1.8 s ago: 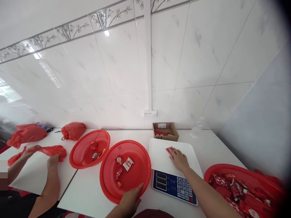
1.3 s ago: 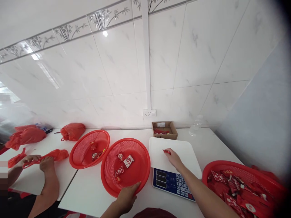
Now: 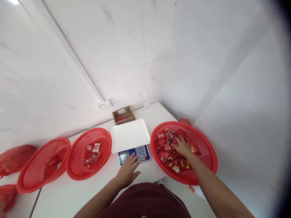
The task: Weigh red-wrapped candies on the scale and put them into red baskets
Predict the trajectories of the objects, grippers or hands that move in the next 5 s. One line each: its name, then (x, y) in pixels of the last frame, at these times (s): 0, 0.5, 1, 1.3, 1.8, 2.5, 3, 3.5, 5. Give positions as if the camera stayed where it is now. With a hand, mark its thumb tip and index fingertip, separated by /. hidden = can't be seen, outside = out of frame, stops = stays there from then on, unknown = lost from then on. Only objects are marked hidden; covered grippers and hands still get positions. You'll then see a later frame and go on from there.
red candy packet with gold edges: hidden hidden (176, 156) (178, 148) (176, 145) (169, 143) (169, 141) (168, 142) (166, 140)
left hand: (139, 172)/(142, 160) (161, 172)/(161, 158) (162, 169)/(161, 157) (162, 169)/(160, 158) (166, 162)/(157, 150) (172, 162)/(169, 146) (173, 154)/(176, 144) (168, 153)/(167, 141) (169, 153)/(171, 147)
right hand: (172, 144)/(174, 137) (175, 137)/(173, 132) (174, 160)/(170, 152) (182, 149)/(180, 144) (182, 144)/(182, 142) (187, 145)/(190, 140) (189, 155)/(189, 149) (180, 163)/(178, 155) (182, 161)/(176, 152)

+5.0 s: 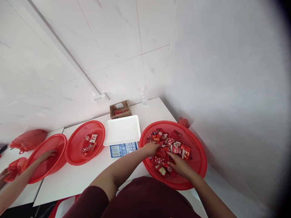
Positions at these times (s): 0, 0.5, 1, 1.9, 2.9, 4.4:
red candy packet with gold edges: (157, 139) (158, 144) (158, 145) hidden (122, 134) (122, 134)
left hand: (157, 152)/(161, 146) (155, 150)/(157, 142) (158, 152)/(158, 142) unknown
right hand: (168, 162)/(165, 152) (167, 163)/(164, 152) (165, 163)/(162, 152) (166, 157)/(165, 155) (170, 153)/(168, 145) (170, 166)/(166, 155)

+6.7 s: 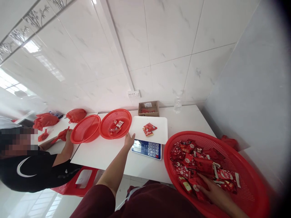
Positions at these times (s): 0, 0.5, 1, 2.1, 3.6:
left hand: (134, 133)/(129, 132) (138, 143)/(131, 139) (162, 159)/(162, 157) (182, 165)/(186, 160) (181, 164)/(183, 157)

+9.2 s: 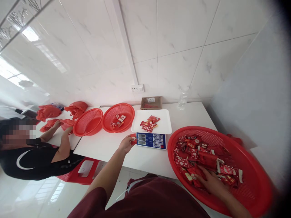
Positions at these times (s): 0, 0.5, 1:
red wrapped candy: (133, 140) (140, 121) (146, 119)
left hand: (135, 138)/(134, 135) (143, 122)/(140, 119) (149, 134)/(149, 131)

